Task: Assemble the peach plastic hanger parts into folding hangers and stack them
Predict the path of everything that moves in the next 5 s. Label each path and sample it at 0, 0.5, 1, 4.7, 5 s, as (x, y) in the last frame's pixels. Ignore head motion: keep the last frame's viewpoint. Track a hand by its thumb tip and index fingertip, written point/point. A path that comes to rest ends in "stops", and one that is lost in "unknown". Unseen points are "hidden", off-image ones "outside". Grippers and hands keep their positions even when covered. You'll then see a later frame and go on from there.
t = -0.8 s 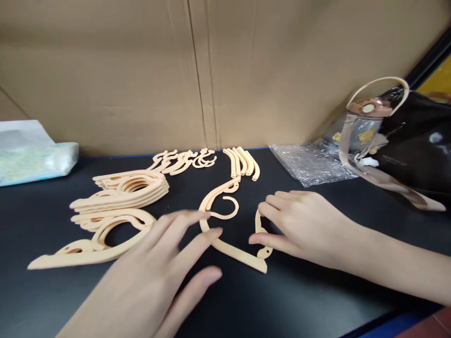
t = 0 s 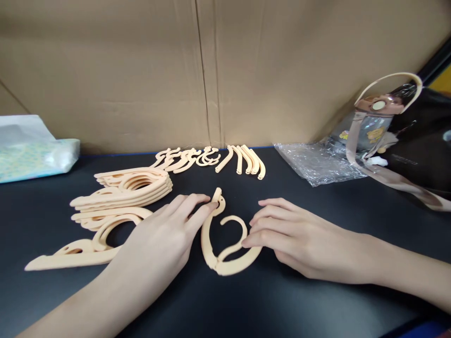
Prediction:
peach folding hanger: (229, 244) (247, 252) (249, 266) (98, 245) (98, 245)
left hand: (187, 220)/(212, 208) (214, 234)/(223, 227) (233, 288)/(243, 238) unknown
right hand: (268, 240)/(243, 246) (261, 222)/(254, 221) (260, 260)/(242, 240) (250, 251)/(246, 255) (251, 254)/(246, 259)

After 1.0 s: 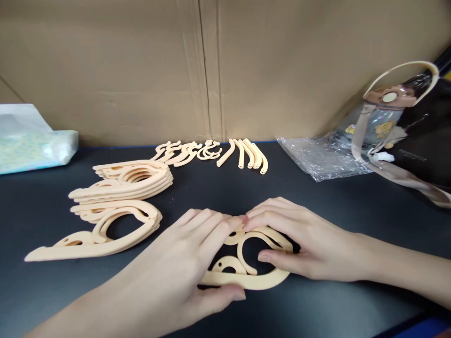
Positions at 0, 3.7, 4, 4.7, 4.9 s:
peach folding hanger: (250, 260) (97, 237) stops
peach notched hanger end piece: (179, 156) (179, 156) (179, 156) (186, 149) (190, 156)
peach notched hanger end piece: (189, 157) (189, 157) (189, 157) (195, 151) (198, 158)
right hand: (261, 254)/(243, 235) (252, 246)/(248, 250) (252, 248)/(248, 254) (259, 253)/(250, 256) (260, 255)/(252, 259)

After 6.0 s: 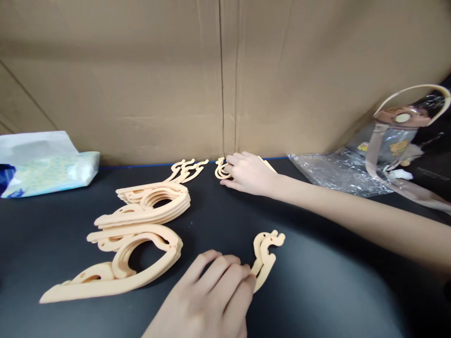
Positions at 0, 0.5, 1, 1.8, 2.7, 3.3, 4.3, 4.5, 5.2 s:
peach notched hanger end piece: (259, 256) (259, 258) (258, 261) (287, 322) stops
peach notched hanger end piece: (268, 262) (271, 270) (271, 281) (298, 333) stops
peach plastic hanger hook: (221, 173) (220, 172) (227, 192) (244, 258) (253, 286) (243, 305) (257, 282) (267, 227) (276, 211)
peach curved hanger arm: hidden hidden hidden (243, 176) (262, 219) (258, 217) (264, 231) (264, 231) (282, 259)
peach curved hanger arm: hidden hidden hidden (255, 180) (263, 211) (260, 212) (268, 219) stops
left hand: (240, 284)/(256, 283) (242, 281)/(253, 284) (234, 279)/(252, 280) (235, 275)/(257, 264) (254, 300)/(259, 296) (238, 262)/(246, 270) (246, 268)/(256, 271) (238, 258)/(247, 231) (240, 262)/(251, 255)
right hand: (222, 181)/(230, 174) (230, 172)/(231, 178) (238, 202)/(246, 206) (239, 170)/(245, 162) (266, 220)/(271, 215) (267, 219)/(267, 213) (266, 287)/(265, 287) (278, 242)/(282, 247) (283, 228)/(286, 236)

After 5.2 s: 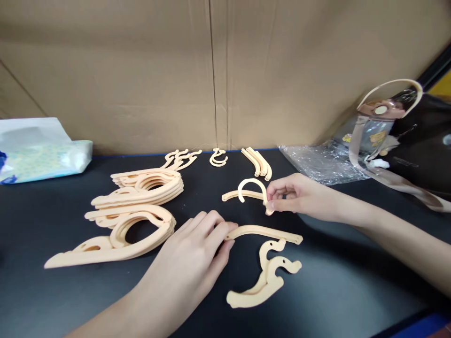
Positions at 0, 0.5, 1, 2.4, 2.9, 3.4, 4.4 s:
peach plastic hanger hook: (256, 186) (254, 188) (250, 193) (248, 191) (240, 200) (238, 213) (242, 202)
peach curved hanger arm: (263, 231) (266, 257) (254, 288) (234, 243) (243, 252) (247, 262) (227, 273)
left hand: (226, 234)/(237, 230) (219, 212)/(222, 239) (229, 210)/(225, 248) (253, 233)/(244, 266) (265, 256)/(253, 278) (260, 264)/(247, 291) (256, 245)/(244, 247)
right hand: (266, 206)/(268, 213) (262, 211)/(267, 215) (264, 218)/(259, 217) (247, 222)/(252, 225) (242, 231)/(245, 234) (240, 242)/(248, 246) (240, 215)/(250, 237)

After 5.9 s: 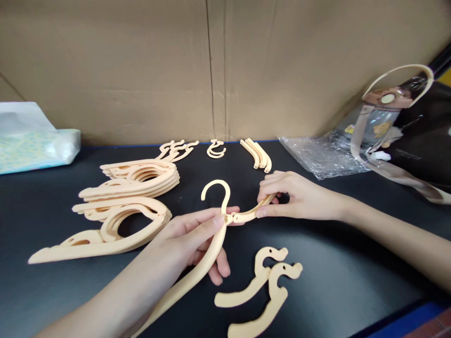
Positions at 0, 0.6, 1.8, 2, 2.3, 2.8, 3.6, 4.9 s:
peach notched hanger end piece: (257, 278) (257, 278) (257, 278) (257, 278) (257, 278) (257, 278) (257, 278) (255, 239)
peach plastic hanger hook: (223, 190) (228, 187) (231, 193) (231, 193) (230, 190) (223, 181) (240, 169) (247, 169)
peach curved hanger arm: (192, 278) (193, 280) (198, 280) (200, 279) (204, 271) (204, 255) (229, 214) (248, 215)
peach curved hanger arm: (256, 210) (258, 214) (257, 218) (257, 219) (257, 221) (256, 215) (273, 186) (281, 182)
left hand: (229, 211)/(236, 212) (234, 219)/(240, 214) (243, 230)/(251, 234) (242, 232)/(250, 243) (242, 228)/(248, 225) (235, 217)/(235, 205) (222, 224)/(234, 210) (243, 266)/(256, 246)
right hand: (252, 215)/(266, 215) (257, 221)/(265, 218) (255, 225)/(263, 216) (255, 226)/(265, 217) (255, 225)/(269, 218) (247, 220)/(267, 219) (273, 188)/(284, 191) (268, 237)/(270, 241)

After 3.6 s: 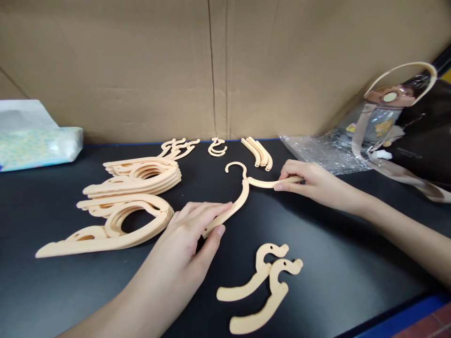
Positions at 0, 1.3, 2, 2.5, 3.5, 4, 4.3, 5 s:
peach notched hanger end piece: (259, 274) (256, 236) (229, 269) (225, 233) (219, 239) (225, 238) (224, 239) (224, 246)
peach plastic hanger hook: (241, 167) (248, 166) (248, 166) (248, 166) (253, 165) (256, 163) (259, 167) (259, 167)
peach curved hanger arm: (230, 211) (249, 212) (249, 212) (249, 212) (249, 220) (250, 222) stops
peach curved hanger arm: (274, 184) (282, 180) (282, 180) (282, 180) (290, 180) stops
left hand: (224, 221)/(235, 208) (244, 262)/(257, 242) (241, 258)/(233, 270) (221, 232)/(216, 258) (232, 237)/(213, 249) (232, 237)/(214, 254) (231, 237)/(213, 254) (237, 238)/(219, 248)
right hand: (274, 186)/(284, 189) (269, 233)/(270, 238) (273, 217)/(270, 235) (264, 219)/(259, 221) (255, 220)/(250, 219) (256, 222)/(251, 222) stops

